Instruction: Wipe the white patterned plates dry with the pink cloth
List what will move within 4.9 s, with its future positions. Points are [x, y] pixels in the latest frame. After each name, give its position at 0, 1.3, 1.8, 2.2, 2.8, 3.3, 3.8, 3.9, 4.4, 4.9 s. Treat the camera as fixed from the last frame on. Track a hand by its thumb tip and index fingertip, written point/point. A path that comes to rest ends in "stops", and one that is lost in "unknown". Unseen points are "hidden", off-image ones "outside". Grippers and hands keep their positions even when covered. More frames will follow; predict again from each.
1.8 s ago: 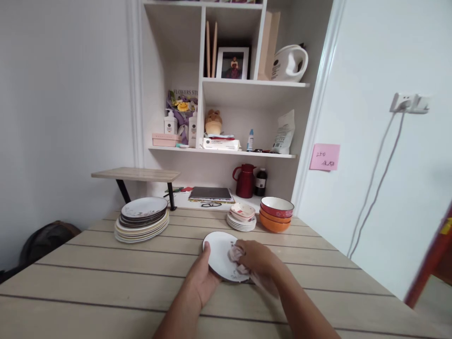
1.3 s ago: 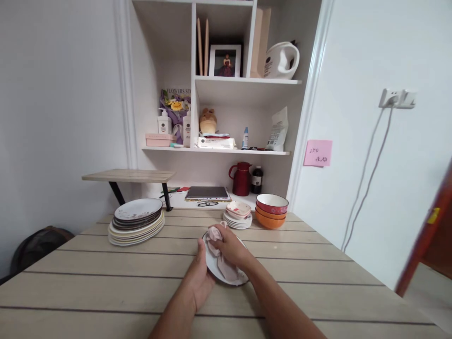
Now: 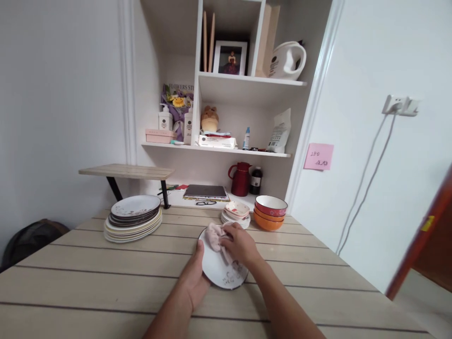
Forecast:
white plate with grey floral pattern: [223, 259] [221, 262] [213, 260] [214, 262] [211, 255] [203, 252] [201, 252] [202, 250] [203, 247] [202, 225]
pink cloth: [218, 240] [208, 248] [224, 255] [209, 244] [246, 235] [244, 235] [243, 235] stops
left hand: [207, 240]/[217, 239] [203, 242]/[214, 240] [204, 247]/[209, 250] [204, 248]/[208, 248] [203, 247]/[204, 246] [189, 231]/[189, 230] unknown
right hand: [222, 241]/[221, 236] [216, 254]/[210, 247] [234, 257]/[224, 247] [218, 246]/[211, 240] [245, 239]/[243, 230] [239, 236]/[240, 227] [238, 236]/[238, 228] stops

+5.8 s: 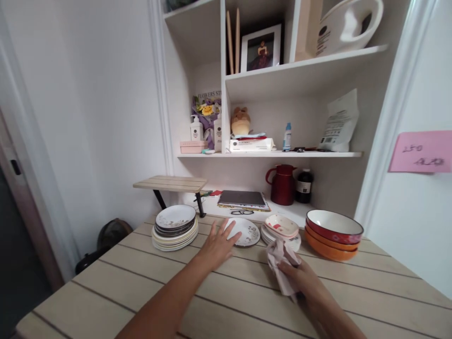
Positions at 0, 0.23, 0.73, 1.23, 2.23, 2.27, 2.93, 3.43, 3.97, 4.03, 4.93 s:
white plate with brown floral pattern: [175, 216] [175, 216] [175, 216] [177, 218] [218, 235] [222, 240] [262, 283] [262, 271] [266, 284] [266, 284] [261, 288]
pink cloth: [282, 265] [281, 267] [279, 269] [277, 269] [292, 259] [292, 261] [254, 271] [266, 278] [267, 281] [265, 277] [261, 265]
left hand: [234, 254]/[243, 234] [201, 238]/[208, 216] [181, 231]/[185, 226] [180, 232]/[183, 228] [210, 251]/[216, 247] [214, 256]/[222, 253] [245, 300]/[259, 298] [234, 271]/[235, 256] [243, 251]/[252, 254] [250, 257]/[253, 255] [253, 292]/[256, 269]
right hand: [278, 264]/[275, 250] [277, 266]/[274, 251] [275, 268]/[273, 252] [274, 268]/[271, 252] [283, 260]/[281, 254] [284, 259]/[282, 254] [263, 283]/[262, 271] [265, 281]/[264, 271] [274, 289]/[264, 278] [276, 286]/[263, 275] [271, 275]/[269, 266]

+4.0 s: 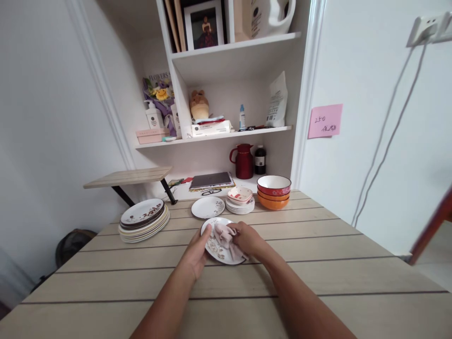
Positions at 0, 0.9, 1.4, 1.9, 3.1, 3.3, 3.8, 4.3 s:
pink cloth: [227, 238] [223, 230] [214, 247] [231, 229] [214, 221] [203, 234] [230, 260] [215, 224]
left hand: [212, 225]/[216, 224] [216, 251]/[219, 233] [209, 232]/[217, 228] [212, 236]/[213, 227] [205, 230]/[220, 225] [199, 231]/[219, 226] [195, 230]/[221, 228] [200, 230]/[218, 224]
right hand: [235, 241]/[226, 237] [230, 235]/[229, 228] [219, 254]/[208, 236] [240, 236]/[232, 226] [219, 237]/[215, 221] [210, 252]/[202, 239] [242, 271]/[228, 261] [219, 234]/[217, 227]

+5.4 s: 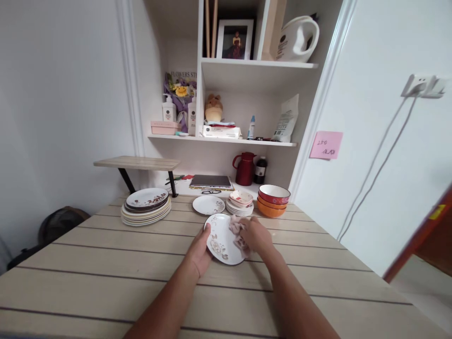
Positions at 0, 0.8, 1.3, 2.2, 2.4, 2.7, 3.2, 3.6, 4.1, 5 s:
pink cloth: [239, 232] [236, 224] [218, 237] [221, 239] [214, 226] [225, 221] [221, 244] [225, 223] [218, 240] [224, 258]
right hand: [243, 232]/[238, 227] [242, 227]/[234, 223] [224, 234]/[215, 230] [228, 248]/[221, 237] [222, 241]/[212, 221] [231, 225]/[231, 216] [227, 250]/[219, 241] [230, 225]/[226, 220] [223, 244]/[216, 239] [225, 258]/[218, 252]

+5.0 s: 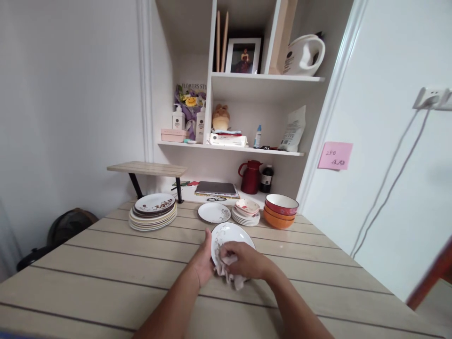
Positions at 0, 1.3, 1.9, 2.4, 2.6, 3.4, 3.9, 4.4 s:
white plate with brown floral pattern: [232, 248] [237, 255] [231, 253] [233, 252] [233, 250] [236, 254] [229, 247] [238, 257]
pink cloth: [230, 268] [227, 234] [236, 267] [232, 234] [242, 248] [228, 233] [239, 255] [227, 232]
left hand: [212, 229]/[230, 232] [221, 232]/[231, 230] [217, 232]/[228, 232] [215, 230]/[229, 231] [214, 230]/[227, 231] [218, 231]/[231, 230] [211, 230]/[225, 230] [221, 233]/[232, 230]
right hand: [231, 268]/[224, 262] [232, 234]/[230, 228] [239, 271]/[236, 264] [233, 236]/[234, 231] [242, 249]/[244, 242] [228, 232]/[231, 229] [242, 260]/[240, 252] [228, 236]/[228, 230]

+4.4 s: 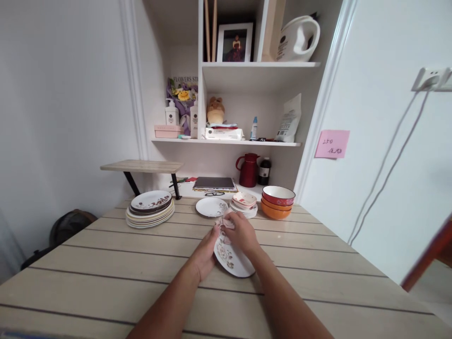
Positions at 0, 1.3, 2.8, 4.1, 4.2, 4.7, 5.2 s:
white plate with brown floral pattern: [234, 250] [227, 241] [234, 249] [225, 241] [224, 242] [233, 252] [227, 246]
pink cloth: [224, 226] [239, 238] [221, 223] [238, 244] [239, 258] [222, 228] [241, 255]
left hand: [217, 227]/[228, 223] [215, 227]/[221, 223] [215, 226]/[226, 222] [213, 227]/[216, 224] [211, 226]/[216, 223] [212, 224]/[228, 225] [209, 224]/[223, 225]
right hand: [225, 229]/[225, 223] [241, 234]/[240, 231] [225, 232]/[219, 215] [239, 246]/[239, 240] [234, 259]/[234, 252] [222, 227]/[224, 226] [237, 252]/[237, 251]

